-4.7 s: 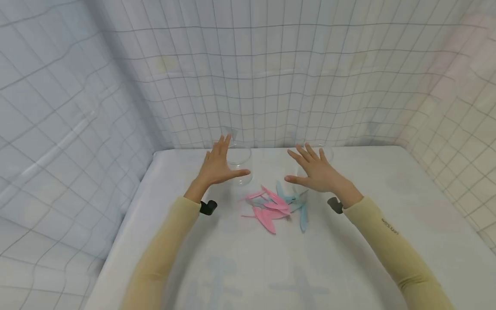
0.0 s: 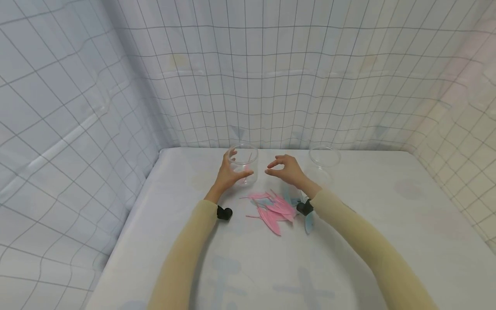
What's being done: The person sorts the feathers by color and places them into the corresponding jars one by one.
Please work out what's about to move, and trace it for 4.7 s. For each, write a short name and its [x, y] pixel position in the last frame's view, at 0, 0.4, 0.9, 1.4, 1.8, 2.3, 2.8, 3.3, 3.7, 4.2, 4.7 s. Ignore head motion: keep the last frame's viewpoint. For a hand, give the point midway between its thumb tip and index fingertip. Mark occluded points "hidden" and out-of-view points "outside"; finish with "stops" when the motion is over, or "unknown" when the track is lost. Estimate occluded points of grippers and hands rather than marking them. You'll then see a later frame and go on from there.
pink feather: [284, 205] [284, 205] [284, 205] [284, 206] [284, 206] [285, 204] [281, 197] [270, 172] [259, 152] [252, 143] [247, 167]
right hand: [259, 170] [260, 184] [261, 193] [262, 196] [262, 196] [262, 194] [261, 182] [256, 157] [252, 136] [248, 128] [249, 142]

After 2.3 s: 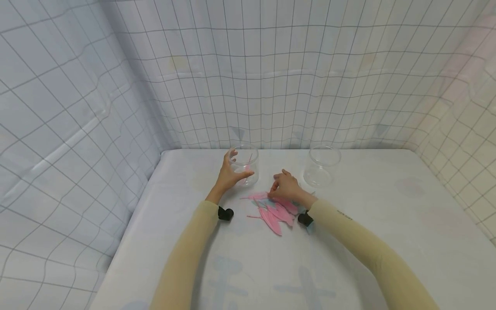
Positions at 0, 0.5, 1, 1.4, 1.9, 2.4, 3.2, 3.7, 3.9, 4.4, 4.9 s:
pink feather: [286, 205] [282, 197] [270, 172] [259, 153] [252, 143] [247, 168] stops
right hand: [263, 195] [261, 183] [256, 158] [252, 137] [248, 129] [249, 143] [262, 173] [266, 189] [267, 192] stops

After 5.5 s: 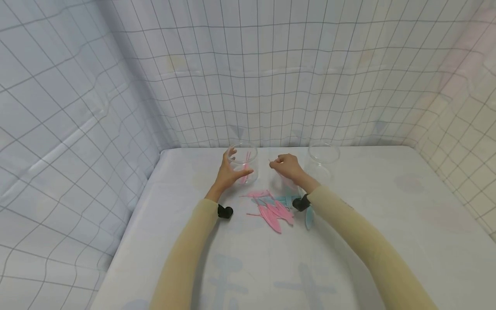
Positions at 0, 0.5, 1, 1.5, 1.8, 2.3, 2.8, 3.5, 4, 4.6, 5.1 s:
pink feather: [275, 179] [267, 154] [254, 145] [245, 161] stops
pink feather: [285, 213] [285, 213] [285, 213] [285, 213] [285, 213] [285, 213] [285, 213] [287, 207] [287, 207] [282, 192] [267, 157]
right hand: [264, 167] [258, 140] [249, 127] [247, 139] [253, 150] [261, 177] [263, 194] [264, 198] [265, 197] [262, 177] [260, 139]

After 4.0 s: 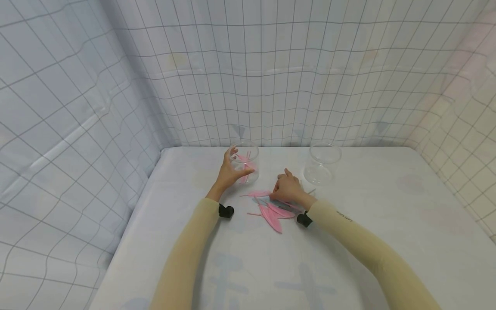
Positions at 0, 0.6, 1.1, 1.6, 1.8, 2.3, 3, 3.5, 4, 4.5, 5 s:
pink feather: [288, 207] [283, 192] [268, 157] [256, 140] [254, 144] [250, 165] hidden hidden hidden hidden hidden
pink feather: [281, 211] [281, 211] [281, 211] [281, 211] [281, 211] [281, 211] [280, 211] [276, 206] [268, 177] [259, 147] [251, 151]
right hand: [265, 196] [264, 176] [261, 138] [256, 121] [253, 127] [250, 156] [255, 202] [256, 191] [259, 157] [257, 130] [251, 132]

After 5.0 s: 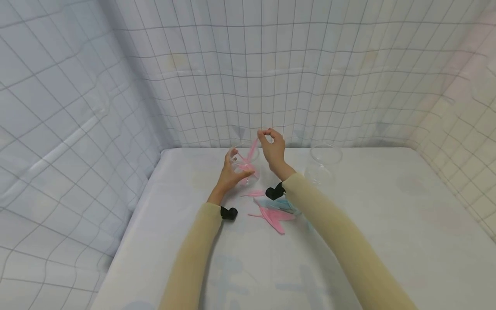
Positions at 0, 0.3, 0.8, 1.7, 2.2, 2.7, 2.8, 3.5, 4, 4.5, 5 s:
pink feather: [251, 152] [248, 164] hidden hidden hidden hidden hidden hidden hidden hidden hidden
pink feather: [282, 216] [282, 216] [282, 216] [278, 221] [281, 218] [278, 200] [277, 194] [256, 145] [250, 164] hidden hidden
right hand: [251, 133] [251, 143] [259, 187] [261, 207] [262, 203] [264, 181] [265, 174] [260, 128] [251, 144] [251, 172] [250, 195]

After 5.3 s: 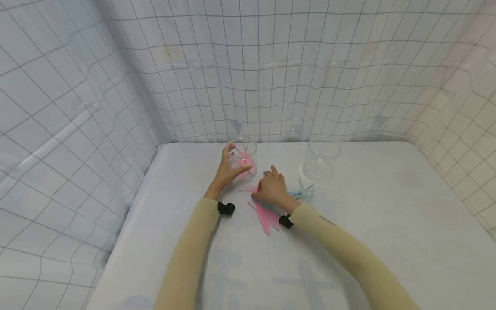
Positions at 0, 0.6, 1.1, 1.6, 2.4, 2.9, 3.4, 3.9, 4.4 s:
pink feather: [263, 220] [264, 216] [270, 209] [265, 186] [252, 141] [246, 160] hidden hidden hidden
right hand: [249, 195] [251, 192] [250, 184] [251, 158] [255, 115] [246, 131] [246, 162] [238, 186] [239, 192]

